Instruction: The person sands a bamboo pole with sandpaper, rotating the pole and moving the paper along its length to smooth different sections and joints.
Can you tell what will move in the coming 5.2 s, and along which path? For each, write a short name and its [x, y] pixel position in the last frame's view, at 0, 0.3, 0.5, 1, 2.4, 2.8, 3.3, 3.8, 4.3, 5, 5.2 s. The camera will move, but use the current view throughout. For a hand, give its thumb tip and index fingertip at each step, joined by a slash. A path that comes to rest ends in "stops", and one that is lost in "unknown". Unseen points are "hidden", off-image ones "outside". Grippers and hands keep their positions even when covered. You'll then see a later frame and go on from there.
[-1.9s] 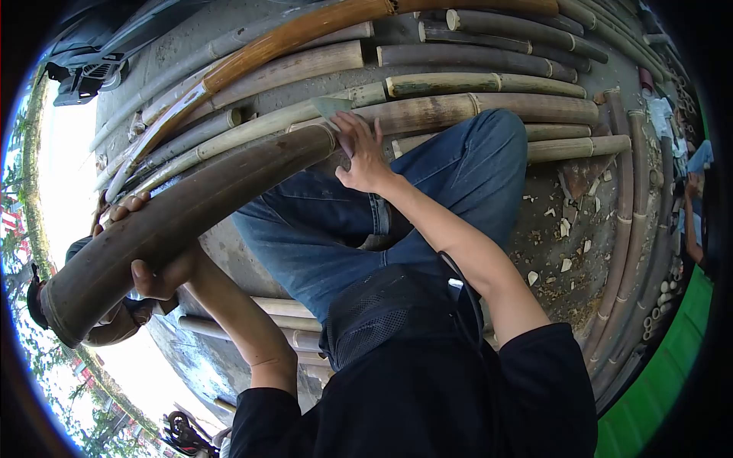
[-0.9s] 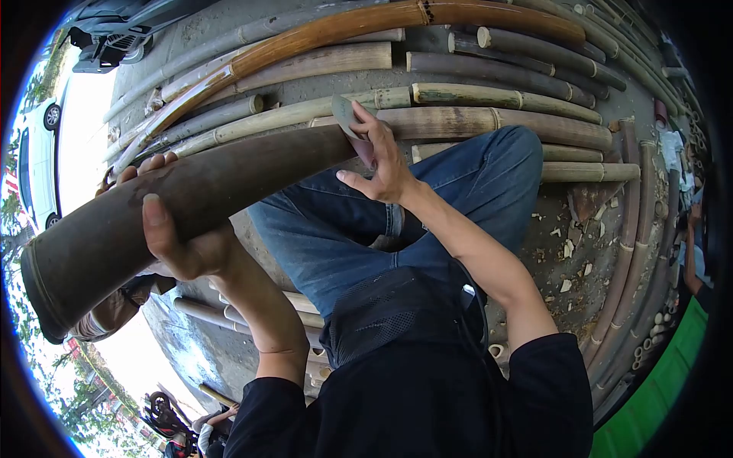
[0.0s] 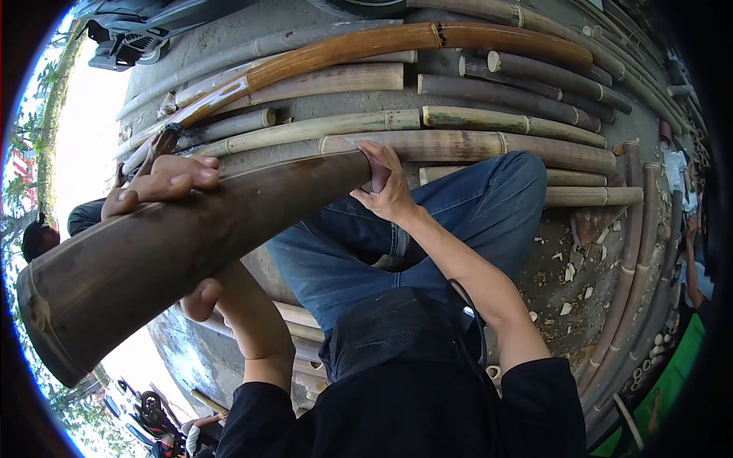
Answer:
dark brown bamboo pole: [223, 218] [226, 190] [226, 188] [232, 194] [220, 210] [232, 201] [230, 229] [228, 232] [219, 200] [216, 169] [215, 161]
piece of sandpaper: [376, 172] [375, 156] [382, 150] [387, 148] [379, 161] [395, 147] [362, 161] [377, 151] [382, 150] [364, 142] [371, 136]
left hand: [212, 295]/[102, 192] [174, 188]/[135, 165] [163, 202]/[135, 149] [152, 259]/[111, 189] [132, 290]/[87, 219] [148, 254]/[103, 207] [181, 312]/[105, 234] [187, 310]/[109, 236] [151, 253]/[105, 188] [125, 151]/[112, 152] [120, 168]/[100, 168]
right hand: [348, 192]/[355, 148] [347, 169]/[363, 129] [365, 185]/[372, 131] [368, 179]/[368, 133] [347, 172]/[362, 139] [386, 178]/[385, 135] [356, 196]/[342, 152] [378, 184]/[363, 143] [355, 188]/[373, 131] [348, 186]/[363, 127] [348, 160]/[362, 117]

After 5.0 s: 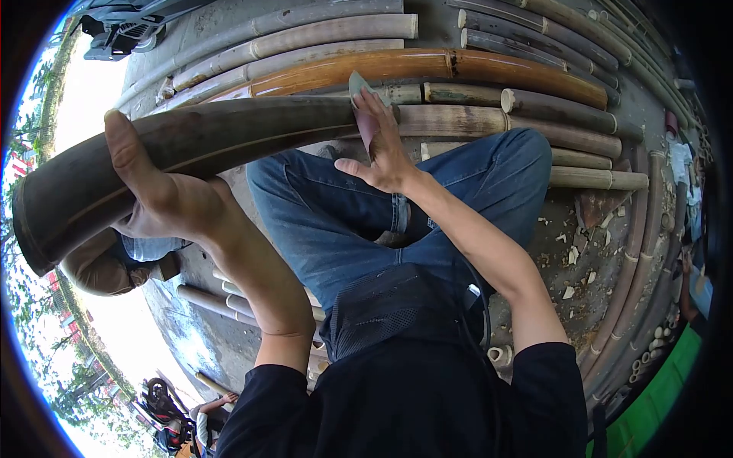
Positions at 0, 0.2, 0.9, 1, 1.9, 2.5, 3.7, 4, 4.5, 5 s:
dark brown bamboo pole: [206, 140] [205, 133] [201, 133] [197, 136] [185, 190] [204, 151] [194, 133] [199, 134] [184, 141] [175, 159]
piece of sandpaper: [363, 114] [371, 109] [364, 112] [370, 107] [338, 111] [370, 112] [331, 116] [332, 117] [347, 105] [410, 100]
left hand: [113, 126]/[102, 131] [107, 144]/[92, 150] [132, 145]/[118, 108] [132, 148]/[120, 114] [151, 265]/[70, 163] [130, 161]/[126, 127] [116, 124]/[114, 127] [121, 124]/[119, 125] [110, 139]/[108, 137] [258, 132]/[229, 105]
right hand: [346, 159]/[362, 99] [347, 133]/[360, 90] [328, 156]/[361, 93] [340, 148]/[366, 87] [326, 157]/[318, 115] [345, 159]/[361, 97] [320, 152]/[327, 105] [331, 146]/[339, 101] [342, 130]/[345, 91] [420, 98]/[412, 90]

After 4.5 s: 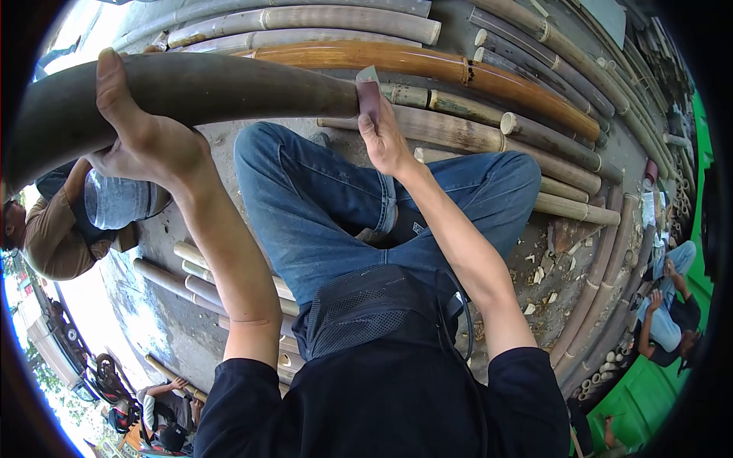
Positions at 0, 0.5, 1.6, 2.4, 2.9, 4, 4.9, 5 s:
dark brown bamboo pole: [200, 89] [173, 113] [213, 71] [210, 82] [219, 82] [202, 144] [208, 136] [210, 134]
piece of sandpaper: [368, 95] [424, 104] [388, 109] [397, 103] [403, 111] [467, 111] [374, 129] [397, 123]
left hand: [110, 61]/[103, 65] [283, 101]/[253, 63] [293, 47]/[253, 53] [285, 51]/[246, 60] [283, 50]/[243, 57] [223, 130]/[206, 98] [207, 118]/[216, 88] [190, 120]/[201, 94]
right hand: [359, 119]/[366, 80] [437, 105]/[427, 94] [369, 133]/[385, 93] [379, 118]/[382, 87] [374, 136]/[382, 102] [467, 114]/[475, 93] [371, 130]/[401, 74] [396, 121]/[434, 71]

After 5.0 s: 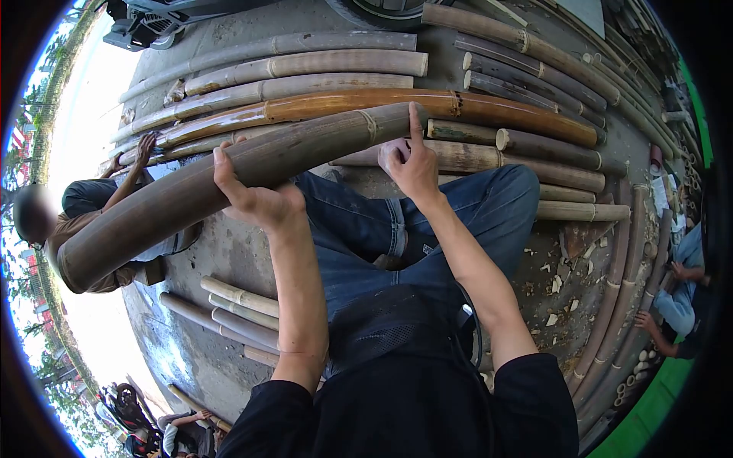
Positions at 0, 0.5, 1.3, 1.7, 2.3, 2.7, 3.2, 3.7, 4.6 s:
dark brown bamboo pole: [235, 171] [237, 168] [231, 163] [229, 154] [228, 143] [226, 164] [226, 171] [226, 103] [417, 136]
piece of sandpaper: [393, 153] [382, 162] [390, 143] [393, 137] [382, 134] [375, 131] [370, 131] [367, 130] [389, 98]
left hand: [219, 159]/[225, 139] [209, 165]/[204, 156] [289, 122]/[275, 122] [286, 115]/[273, 121] [280, 127]/[251, 127] [281, 141]/[264, 115] [235, 138]/[225, 137] [298, 92]/[269, 77] [361, 263]/[258, 206]
right hand: [393, 152]/[417, 102] [392, 157]/[417, 108] [364, 163]/[369, 136] [377, 158]/[381, 134] [369, 160]/[371, 134] [345, 179]/[366, 124] [347, 165]/[359, 131] [347, 154]/[361, 114] [460, 98]/[428, 90]

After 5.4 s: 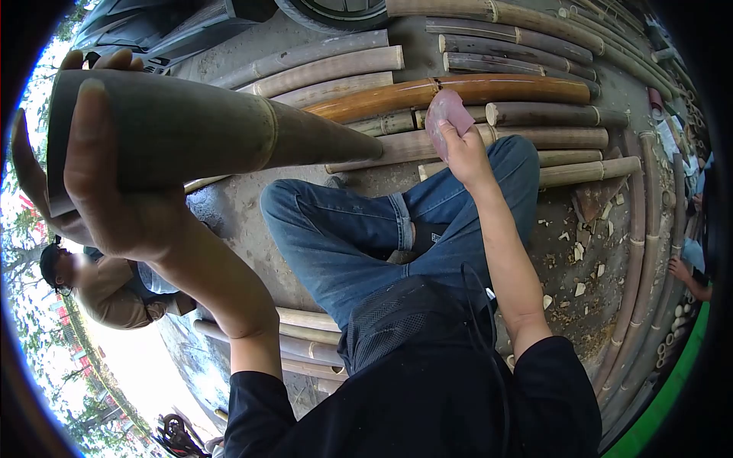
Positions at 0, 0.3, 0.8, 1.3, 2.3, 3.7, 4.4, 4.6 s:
dark brown bamboo pole: [258, 133] [262, 64] [262, 71] [251, 104] [229, 154] [238, 170] [242, 166] [238, 171]
piece of sandpaper: [446, 117] [359, 94] [330, 90] [276, 76] [296, 124] [359, 124] [360, 120] [339, 134]
right hand: [441, 118]/[441, 98] [348, 103]/[342, 76] [326, 100]/[317, 72] [263, 76]/[228, 98] [284, 126]/[278, 128] [353, 125]/[338, 118] [352, 122]/[342, 113] [341, 142]/[333, 128]

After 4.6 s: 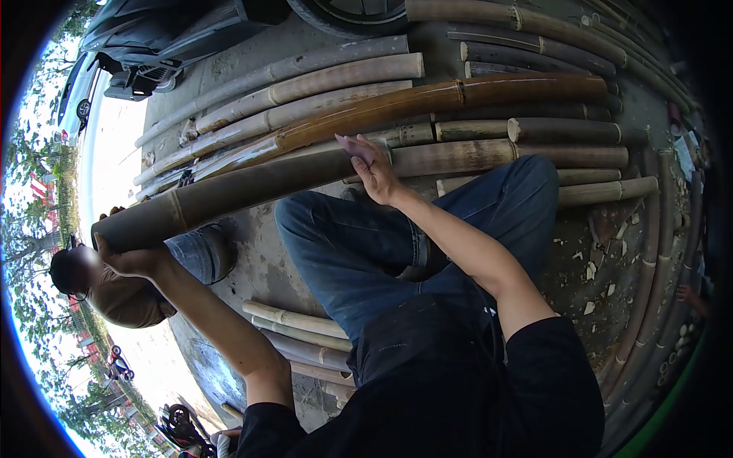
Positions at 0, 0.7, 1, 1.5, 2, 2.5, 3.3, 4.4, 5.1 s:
dark brown bamboo pole: [252, 187] [242, 197] [241, 196] [235, 191] [253, 186] [231, 187] [241, 193] [249, 204] [249, 203]
piece of sandpaper: [356, 148] [362, 139] [309, 159] [123, 209] [159, 208] [288, 144] [374, 140] [382, 142] [381, 142]
left hand: [96, 239]/[102, 214] [100, 258]/[102, 226] [98, 254]/[104, 221] [84, 247]/[89, 208] [85, 253]/[89, 211] [81, 246]/[85, 199] [95, 259]/[97, 214] [110, 283]/[106, 236] [106, 281]/[103, 232]
right hand: [358, 157]/[350, 141] [357, 147]/[348, 134] [309, 180]/[300, 151] [117, 254]/[114, 194] [159, 252]/[150, 197] [265, 169]/[262, 162] [375, 142]/[362, 134] [378, 140]/[363, 135] [383, 149]/[375, 144]

